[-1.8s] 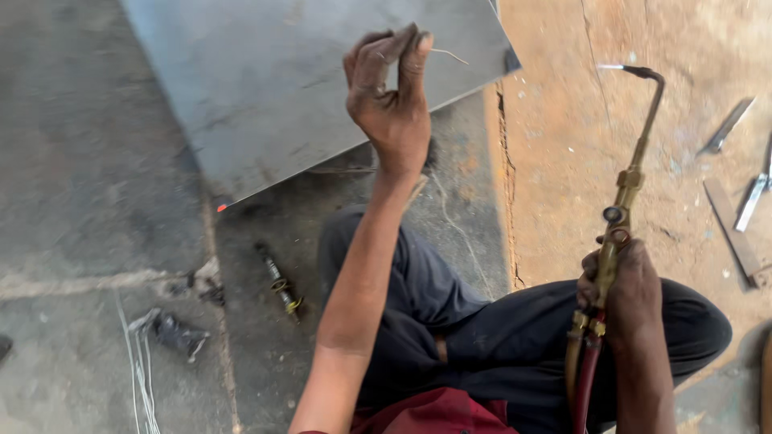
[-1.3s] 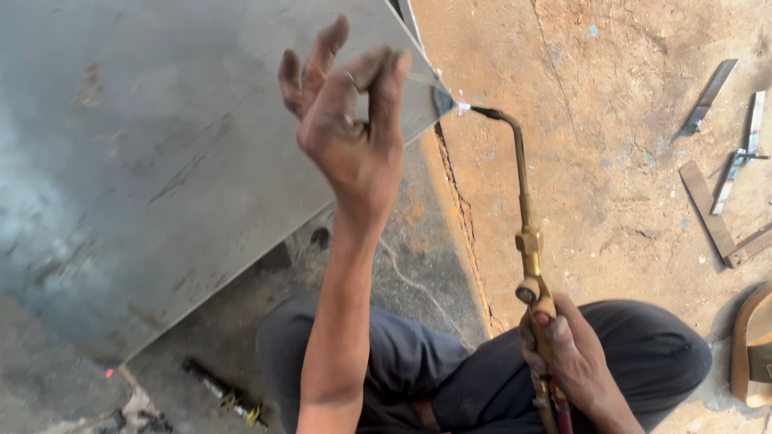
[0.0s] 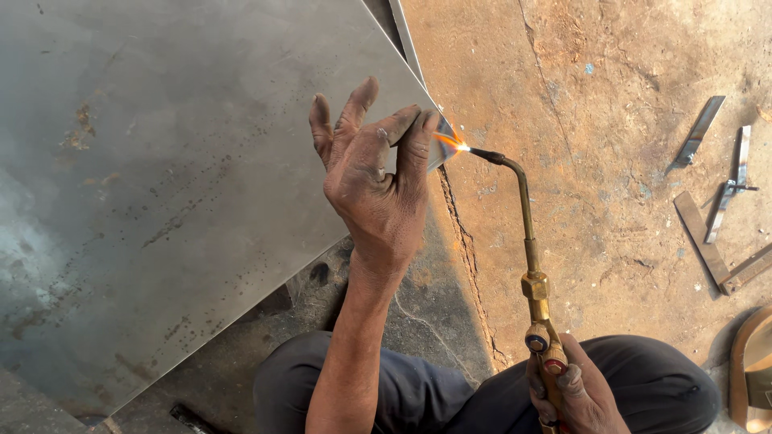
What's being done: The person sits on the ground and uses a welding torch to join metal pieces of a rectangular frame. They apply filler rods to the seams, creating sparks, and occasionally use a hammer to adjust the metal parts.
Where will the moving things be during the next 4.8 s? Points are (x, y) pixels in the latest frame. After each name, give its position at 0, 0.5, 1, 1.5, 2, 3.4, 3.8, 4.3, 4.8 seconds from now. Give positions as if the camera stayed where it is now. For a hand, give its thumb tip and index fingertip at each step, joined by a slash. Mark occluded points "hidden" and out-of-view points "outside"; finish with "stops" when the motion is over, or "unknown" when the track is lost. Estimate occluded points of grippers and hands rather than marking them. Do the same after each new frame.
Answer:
brass welding torch: (534, 286) (534, 284) (531, 283) (533, 284) (533, 286) (628, 184) (624, 109) (548, 119) (558, 126)
short filler rod: (442, 134) (441, 132) (442, 131) (444, 130) (420, 122) hidden outside hidden hidden
left hand: (436, 126)/(424, 121) (433, 124)/(423, 122) (432, 125)/(423, 123) (435, 127)/(424, 123) (405, 122)/(398, 118) outside outside outside outside
right hand: (576, 359)/(530, 343) (575, 357)/(529, 343) (571, 355)/(527, 340) (571, 353)/(528, 342) (569, 356)/(529, 343) (624, 334)/(691, 270) (701, 322)/(714, 299) (613, 302)/(629, 299) (592, 260)/(612, 266)

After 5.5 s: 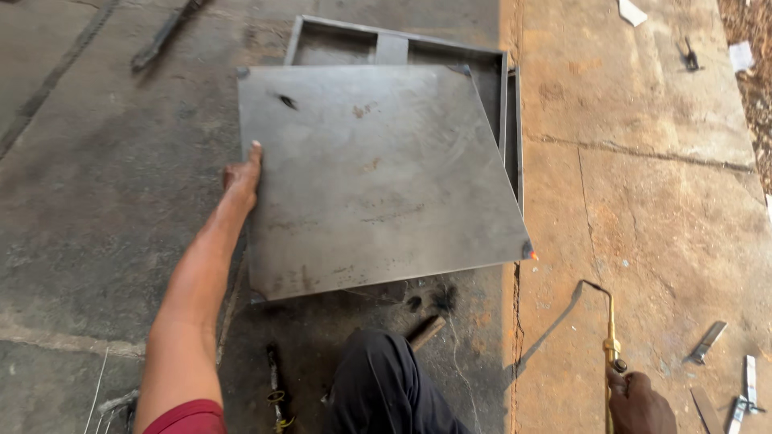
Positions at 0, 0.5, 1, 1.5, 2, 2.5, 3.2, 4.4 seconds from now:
brass welding torch: (612, 346) (604, 339) (604, 331) stops
steel panel with welded corners: (374, 172) (454, 115) (668, 336) outside hidden hidden hidden hidden
steel tray frame with center rib: (391, 54) (391, 54) (391, 54) (391, 54) (385, 122) (386, 122) (390, 173) (392, 188)
wooden-handled hammer: (423, 334) (423, 334) (423, 334) (423, 334) (423, 334) (424, 331) (458, 358) (345, 146)
left hand: (261, 133)/(237, 162) (295, 78)/(266, 114) outside outside (415, 166)/(404, 156) (354, 214)/(343, 203) (378, 293)/(347, 277) (390, 304)/(361, 294)
right hand: (610, 368)/(627, 381) (625, 364)/(643, 357) (611, 319)/(564, 286) (555, 128)/(500, 120) (607, 304)/(567, 297) (457, 358)/(436, 326) (490, 389)/(508, 390) (361, 171)/(363, 162)

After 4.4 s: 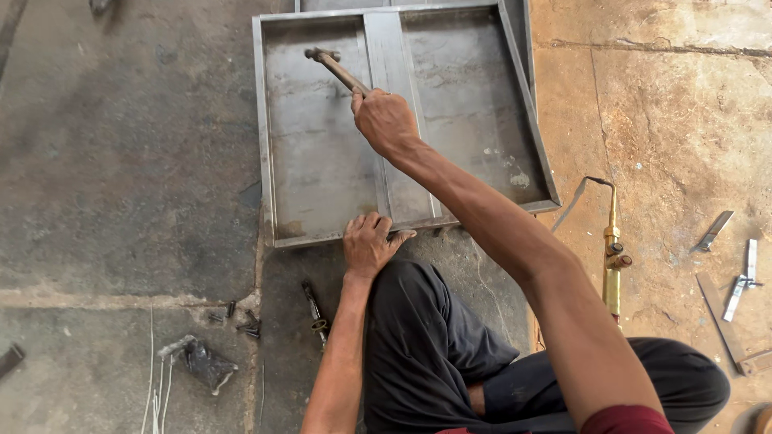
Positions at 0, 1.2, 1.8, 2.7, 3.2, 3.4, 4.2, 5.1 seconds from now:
steel tray frame with center rib: (398, 121) (404, 126) (391, 81) (391, 86) (388, 87) (390, 82) (397, 119) (410, 151)
wooden-handled hammer: (346, 78) (461, 197) (432, 31) (444, 23) (429, 32) (427, 32) (446, 120) (500, 286)
left hand: (414, 234)/(385, 228) (408, 217)/(380, 208) (409, 216)/(383, 207) (406, 223)/(382, 214) (405, 221)/(381, 211) stops
right hand: (368, 104)/(369, 94) (474, 246)/(481, 221) (440, 63)/(441, 30) (445, 54)/(445, 32) (439, 58)/(436, 34) (435, 54)/(434, 31) (463, 140)/(460, 125) (597, 322)/(623, 293)

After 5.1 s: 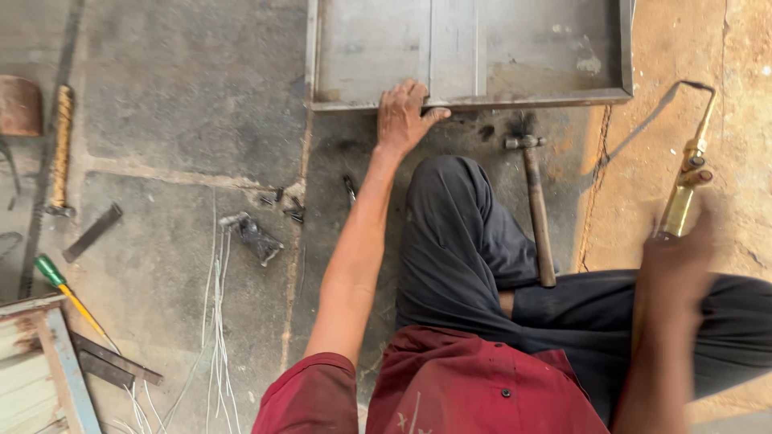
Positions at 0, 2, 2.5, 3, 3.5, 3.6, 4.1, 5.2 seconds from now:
brass welding torch: (695, 148) (681, 221) (591, 216) (587, 209) (673, 202) (675, 201) (662, 219) (639, 218)
spark lighter with yellow coil: (351, 193) (517, 172) (551, 134) (544, 134) (577, 190) stops
left hand: (453, 113)/(425, 95) (514, 191)/(517, 179) (551, 121)/(560, 125) (547, 126)/(552, 126) (583, 231)/(587, 180) (612, 252)/(634, 201) (650, 276)/(695, 278) (638, 276)/(645, 259)
right hand: (648, 236)/(689, 207) (657, 282)/(652, 270) (596, 240)/(575, 246) (585, 235)/(568, 237) (670, 250)/(644, 233) (711, 270)/(659, 237) (689, 290)/(624, 280) (669, 284)/(632, 282)

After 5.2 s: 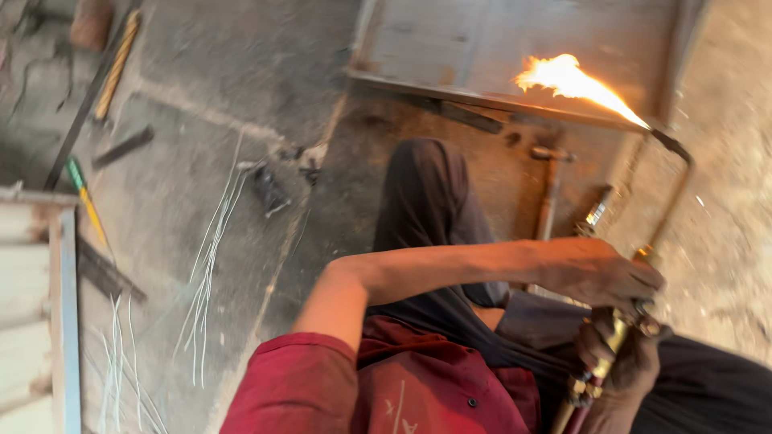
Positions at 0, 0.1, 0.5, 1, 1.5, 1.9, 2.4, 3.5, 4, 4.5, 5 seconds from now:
brass welding torch: (644, 257) (648, 260) (641, 257) (636, 256) (634, 255) (633, 254) (661, 269) (681, 256) (661, 256) (642, 255) (624, 254)
left hand: (628, 313)/(639, 297) (633, 315)/(642, 298) (620, 305)/(629, 289) (621, 305)/(634, 288) (618, 309)/(633, 285) (614, 305)/(634, 287) (659, 315)/(681, 288) (312, 220)/(300, 218) (312, 232)/(301, 222) (209, 219)/(207, 212) (248, 179)/(244, 169)
right hand: (659, 330)/(621, 320) (664, 330)/(622, 322) (661, 325)/(609, 323) (664, 326)/(603, 325) (660, 325)/(602, 314) (659, 322)/(606, 304) (691, 320)/(641, 300) (674, 306)/(644, 304) (639, 278)/(604, 262) unknown

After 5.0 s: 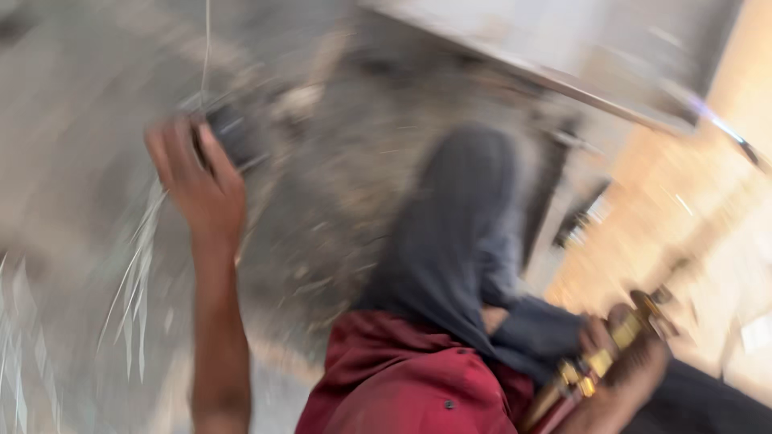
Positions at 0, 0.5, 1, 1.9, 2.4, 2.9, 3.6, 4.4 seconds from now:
brass welding torch: (657, 289) (669, 289) (661, 271) (650, 254) stops
long filler rod: (203, 96) (660, 371) (656, 342) outside (763, 32) (764, 30) (767, 30) (762, 25)
left hand: (221, 139)/(211, 121) (661, 337)/(687, 330) (636, 305)/(666, 301) outside (771, 71)/(756, 77) outside/(758, 70) stops
right hand: (657, 309)/(628, 291) (651, 345)/(611, 321) (664, 329)/(611, 309) (665, 300)/(609, 273) stops

